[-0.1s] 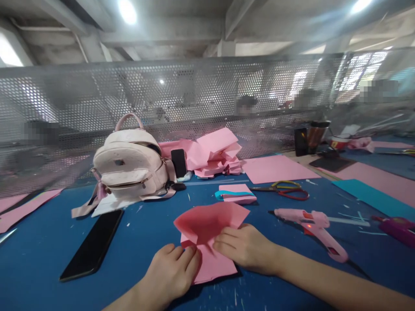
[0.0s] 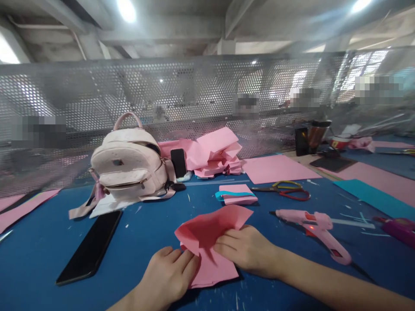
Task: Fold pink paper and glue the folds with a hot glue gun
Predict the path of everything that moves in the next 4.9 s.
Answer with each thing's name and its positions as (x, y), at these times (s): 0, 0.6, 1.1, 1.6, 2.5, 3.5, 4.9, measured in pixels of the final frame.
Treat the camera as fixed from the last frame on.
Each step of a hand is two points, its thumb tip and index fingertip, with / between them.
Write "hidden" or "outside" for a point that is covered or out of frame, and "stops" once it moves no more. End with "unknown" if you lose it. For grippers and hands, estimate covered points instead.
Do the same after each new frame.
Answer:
partly folded pink paper: (211, 243) (207, 242) (207, 241) (207, 237) (208, 226) (213, 219) (210, 220)
left hand: (194, 260)/(199, 255) (186, 251)/(189, 260) (185, 249)/(189, 241) (191, 247)/(193, 252) (192, 245)/(196, 248) (193, 271)/(196, 260) (194, 264)/(203, 248)
right hand: (222, 246)/(215, 248) (225, 249)/(213, 248) (222, 243)/(214, 248) (221, 243)/(214, 245) (223, 246)/(208, 248) (226, 234)/(213, 228) (229, 248)/(217, 248)

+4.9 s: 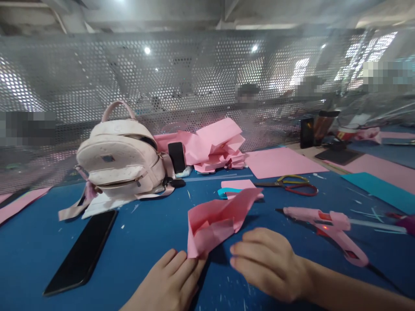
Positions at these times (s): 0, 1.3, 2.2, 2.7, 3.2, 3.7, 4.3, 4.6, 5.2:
left hand: (199, 277)/(208, 256) (206, 288)/(210, 272) (191, 291)/(199, 267) (182, 288)/(195, 262) (191, 296)/(199, 274) (179, 278)/(200, 256) (183, 277)/(197, 260) (183, 276)/(195, 266) (180, 275)/(199, 254)
right hand: (240, 261)/(226, 261) (227, 260)/(211, 252) (224, 237)/(218, 241) (218, 234)/(217, 238) (218, 237)/(218, 241) (219, 232)/(214, 230) (219, 232)/(220, 232) (222, 233)/(220, 232) (225, 232)/(218, 221)

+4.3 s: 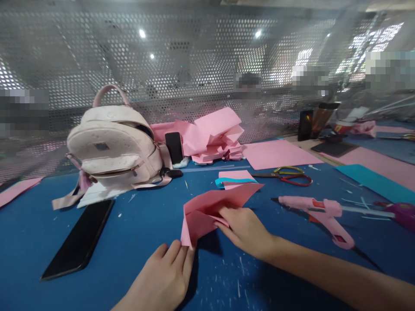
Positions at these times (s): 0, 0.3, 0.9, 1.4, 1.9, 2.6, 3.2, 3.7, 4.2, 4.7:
partly folded pink paper: (209, 213) (210, 213) (211, 211) (212, 206) (211, 203) stops
left hand: (180, 261)/(194, 245) (180, 260)/(192, 251) (177, 259)/(196, 239) (180, 258)/(194, 244) (184, 256)/(200, 236) (185, 254)/(196, 239) (189, 258)/(199, 244) (186, 254)/(200, 240) (197, 265)/(204, 247) (191, 261)/(203, 245)
right hand: (216, 219)/(217, 219) (219, 220)/(217, 219) (221, 219)/(216, 208) (226, 240)/(217, 233) (220, 244)/(214, 235) (233, 244)/(218, 230) (229, 237)/(227, 240) (234, 236)/(229, 235) (235, 238)/(229, 232) (233, 239)/(228, 236)

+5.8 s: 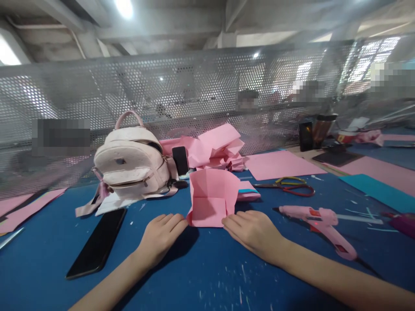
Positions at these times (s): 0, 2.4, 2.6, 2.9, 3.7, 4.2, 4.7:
partly folded pink paper: (213, 201) (218, 232) (217, 228) (218, 224) (218, 225) (217, 225) (214, 214)
left hand: (182, 223)/(185, 224) (185, 227)/(188, 205) (178, 244)/(187, 246) (215, 270)/(229, 260) (198, 240)/(206, 237) (200, 240)/(207, 235) (198, 232)/(202, 236)
right hand: (229, 223)/(229, 227) (227, 229)/(229, 240) (229, 225)/(229, 235) (229, 228)/(228, 237) (230, 227)/(218, 229) stops

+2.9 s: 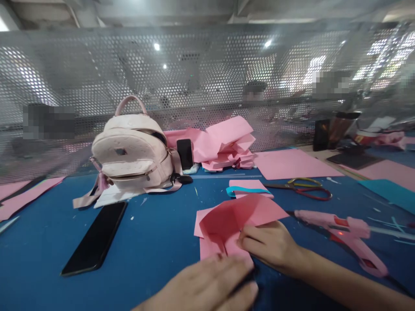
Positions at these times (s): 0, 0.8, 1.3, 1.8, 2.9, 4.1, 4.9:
partly folded pink paper: (232, 231) (231, 232) (230, 231) (226, 218) (228, 211) (228, 225) (224, 231)
left hand: (236, 296)/(253, 283) (210, 250)/(217, 244) (212, 250)/(219, 242) (210, 239)/(213, 244) (199, 226)/(198, 211) (182, 246)/(185, 216) (215, 295)/(219, 296)
right hand: (246, 238)/(243, 247) (246, 234)/(230, 235) (242, 235)/(229, 236) (243, 235)/(233, 237) (238, 233)/(234, 237) (259, 243)/(241, 243) (247, 243)/(239, 241)

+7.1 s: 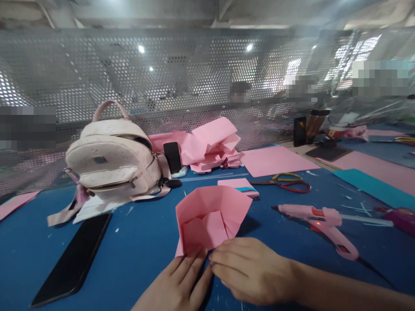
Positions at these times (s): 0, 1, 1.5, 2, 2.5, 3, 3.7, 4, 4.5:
right hand: (224, 276)/(214, 270) (212, 276)/(202, 251) (213, 276)/(203, 251) (212, 275)/(203, 253) (208, 281)/(206, 249) (206, 282)/(208, 247) (210, 267)/(202, 245) (209, 268)/(203, 246) (206, 268)/(197, 241)

